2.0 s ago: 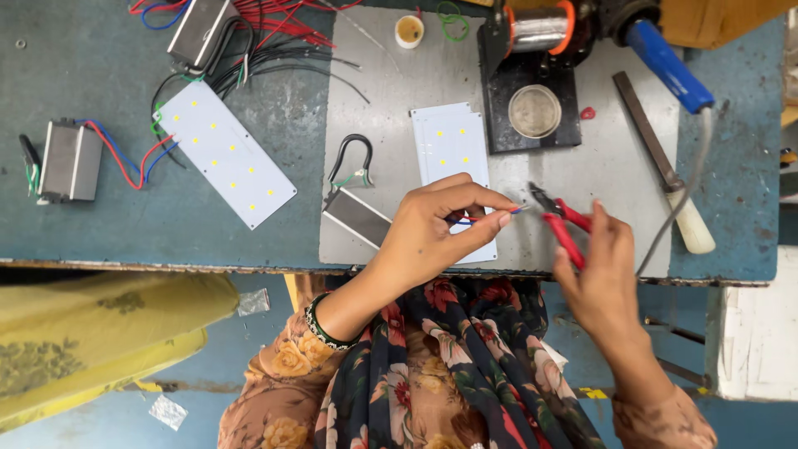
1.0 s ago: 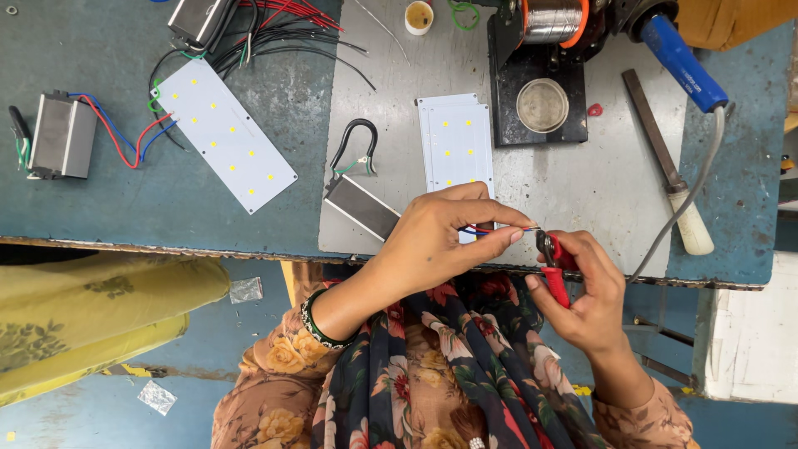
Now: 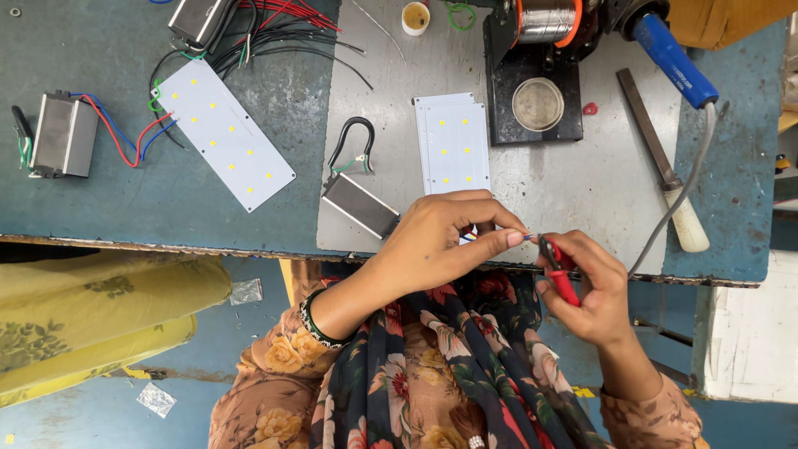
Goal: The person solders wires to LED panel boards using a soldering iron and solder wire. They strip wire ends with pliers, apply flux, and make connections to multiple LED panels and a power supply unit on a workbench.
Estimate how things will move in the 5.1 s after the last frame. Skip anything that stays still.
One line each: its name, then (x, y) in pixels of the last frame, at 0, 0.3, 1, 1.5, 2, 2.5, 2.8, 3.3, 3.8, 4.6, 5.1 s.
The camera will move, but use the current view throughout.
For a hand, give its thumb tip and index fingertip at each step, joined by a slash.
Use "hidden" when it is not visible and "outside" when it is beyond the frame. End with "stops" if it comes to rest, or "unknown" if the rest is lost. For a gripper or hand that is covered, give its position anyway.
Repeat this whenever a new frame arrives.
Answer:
red-handled cutting pliers: (556, 267) (551, 256) (549, 260) (551, 259) (557, 220) (581, 220) stops
small white flux cup: (415, 19) (415, 19) (415, 19) (415, 19) (415, 19) (415, 19) (415, 11) (473, 142) (481, 184) (484, 191) (488, 187)
metal power supply unit with red and blue wires: (360, 206) (360, 206) (360, 207) (361, 206) (361, 207) (375, 207) (385, 212) (345, 192) stops
left hand: (517, 239)/(519, 233) (516, 234)/(517, 227) (508, 239)/(515, 230) (505, 241)/(509, 234) (501, 230)/(505, 217) (401, 185)/(411, 175) (386, 188)/(391, 172) (422, 184)/(419, 176) (436, 182)/(434, 176) (441, 193)/(439, 186) (444, 199)/(439, 191)
right hand: (544, 281)/(542, 237) (537, 269)/(539, 226) (539, 269)/(534, 230) (552, 270)/(544, 231) (539, 237)/(579, 197) (412, 77)/(426, 14) (420, 22)/outside (459, 152)/(471, 117) (469, 193)/(485, 167) (474, 201)/(485, 174) (475, 198)/(488, 171)

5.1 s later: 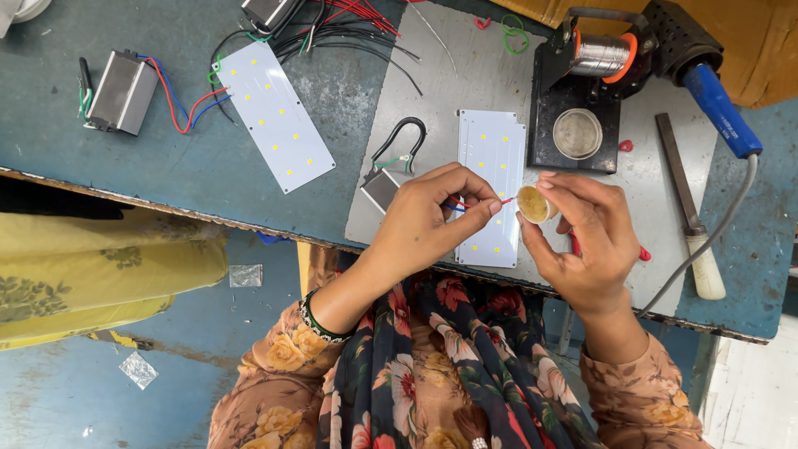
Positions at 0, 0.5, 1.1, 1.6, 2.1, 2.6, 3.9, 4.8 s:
small white flux cup: (536, 203) (519, 207) (545, 183) (464, 44) (462, 35) stops
blue soldering iron: (718, 106) (718, 106) (718, 106) (718, 106) (718, 106) (717, 95) (686, 175) (654, 168)
metal power supply unit with red and blue wires: (382, 191) (378, 193) (375, 188) (413, 211) (390, 181) (390, 183) (385, 154) (385, 154)
strand of solder wire: (435, 36) (435, 36) (435, 36) (435, 36) (435, 36) (435, 36) (439, 27) (431, 55)
left hand: (495, 209)/(488, 201) (502, 207)/(484, 202) (483, 198)/(477, 188) (444, 176)/(442, 166) (456, 178)/(455, 170) (424, 136)/(421, 127) (434, 10)/(437, 7) (389, 71)/(372, 67)
right hand: (519, 212)/(543, 188) (508, 210)/(531, 186) (523, 190)/(554, 157) (457, 74)/(466, 21) (555, 223)/(563, 209) (684, 110)/(741, 99) (717, 215)/(722, 196) (656, 179)/(659, 169)

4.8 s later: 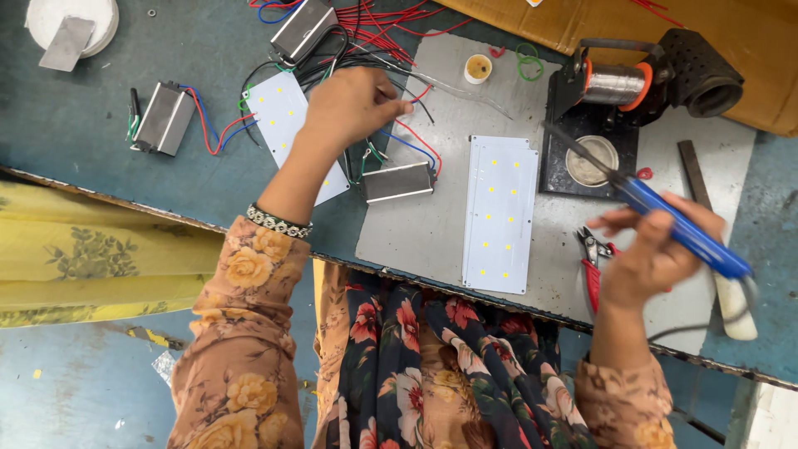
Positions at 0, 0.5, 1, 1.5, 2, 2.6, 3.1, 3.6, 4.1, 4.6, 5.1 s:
blue soldering iron: (655, 208) (607, 176) (592, 185) (554, 192) (544, 194) (537, 181) (631, 197) (653, 229) (609, 251) (551, 239) (538, 235)
metal power supply unit with red and blue wires: (398, 182) (401, 189) (412, 202) (396, 207) (357, 187) (360, 179) (360, 175) (361, 178) (362, 190) (361, 196) (363, 197)
left hand: (404, 107)/(389, 103) (418, 132)/(419, 123) (440, 158)/(438, 147) (414, 168)/(414, 162) (435, 177)/(445, 172) (435, 199)/(456, 183) (440, 193)/(435, 191) (439, 195)/(435, 189) (453, 193)/(450, 194) stops
right hand: (662, 215)/(667, 204) (607, 171)/(612, 165) (589, 181)/(599, 172) (552, 199)/(567, 184) (545, 198)/(560, 185) (539, 184)/(553, 169) (665, 202)/(657, 187) (711, 245)/(669, 238) (654, 273)/(662, 254) (572, 264)/(589, 239) (559, 258)/(571, 237)

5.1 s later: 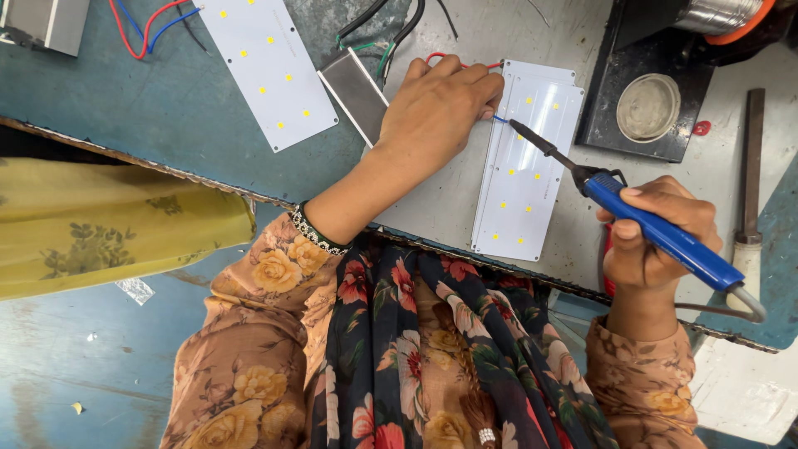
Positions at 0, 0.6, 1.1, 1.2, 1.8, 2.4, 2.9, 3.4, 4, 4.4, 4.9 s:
blue soldering iron: (630, 212) (607, 200) (616, 196) (617, 195) (612, 193) (614, 193) (639, 196) (679, 106) (654, 97) (719, 88) (620, 224)
left hand: (485, 105)/(483, 104) (470, 101)/(486, 92) (470, 100)/(486, 90) (469, 100)/(486, 90) (493, 119)/(487, 106) (492, 112)/(487, 100) stops
right hand: (618, 222)/(635, 191) (579, 204)/(602, 183) (593, 203)/(618, 179) (590, 202)/(616, 179) (586, 199)/(615, 176) (588, 197)/(613, 174) (619, 205)/(640, 172) (681, 114)/(696, 96) (658, 98)/(669, 82) (775, 106)/(750, 87) (613, 245)/(638, 214)

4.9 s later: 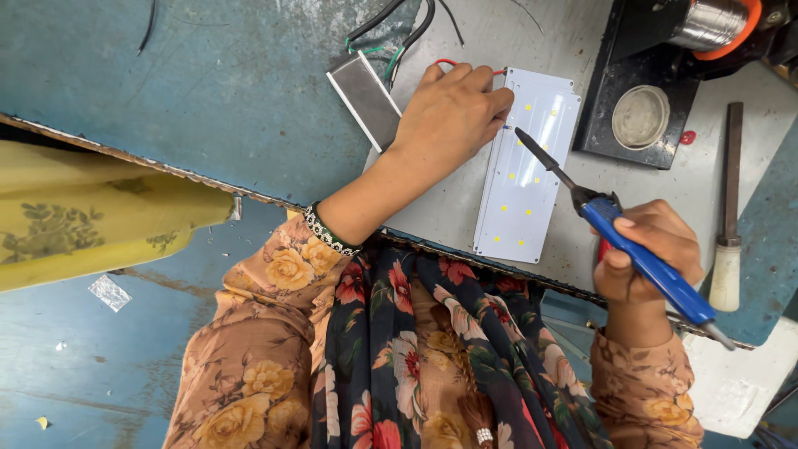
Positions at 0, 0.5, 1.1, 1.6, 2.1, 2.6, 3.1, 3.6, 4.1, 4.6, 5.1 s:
blue soldering iron: (617, 231) (603, 222) (622, 220) (601, 221) (612, 217) (628, 221) (685, 227) outside (656, 128) (641, 118) (700, 104)
metal power supply unit with red and blue wires: (365, 101) (362, 103) (360, 106) (361, 105) (361, 105) (362, 104) (363, 102) (386, 121) (355, 73) (356, 79) (356, 81)
left hand: (497, 120)/(493, 111) (495, 120)/(492, 110) (491, 116)/(487, 111) (492, 119)/(487, 110) (493, 115)/(487, 110) (493, 113)/(487, 109) (498, 118)/(491, 107) (458, 57)/(451, 34) (483, 52)/(478, 35) (490, 55)/(481, 44) (488, 64)/(487, 58)
right hand: (611, 250)/(633, 222) (591, 234)/(615, 213) (607, 226)/(625, 205) (588, 225)/(610, 207) (598, 229)/(621, 200) (613, 232)/(637, 202) (708, 248)/(734, 221) outside/(776, 240) (647, 122)/(666, 111) (624, 114)/(643, 105) (737, 101)/(704, 86)

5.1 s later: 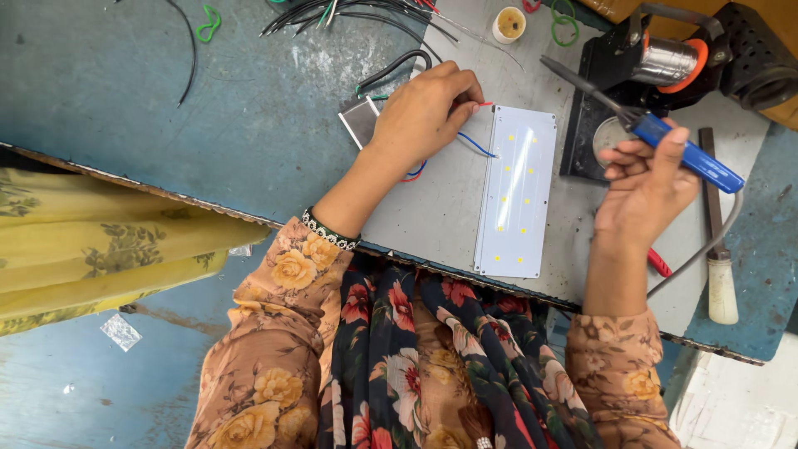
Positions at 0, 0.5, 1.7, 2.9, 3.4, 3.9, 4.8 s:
blue soldering iron: (658, 135) (684, 193) (635, 129) (643, 141) (681, 175) (654, 213) (620, 223)
metal power supply unit with red and blue wires: (363, 125) (367, 125) (366, 133) (366, 133) (363, 134) (361, 138) (362, 142)
left hand: (474, 108)/(473, 103) (489, 133)/(485, 123) (485, 133)/(482, 125) (485, 131)/(483, 124) (487, 128)/(488, 122) (488, 146)/(489, 137) (484, 151)/(486, 143)
right hand: (686, 131)/(661, 120) (726, 209)/(692, 193) (650, 127)/(639, 118) (653, 145)/(647, 131) (725, 189)/(678, 176) (680, 229)/(676, 211) (610, 225)/(627, 204)

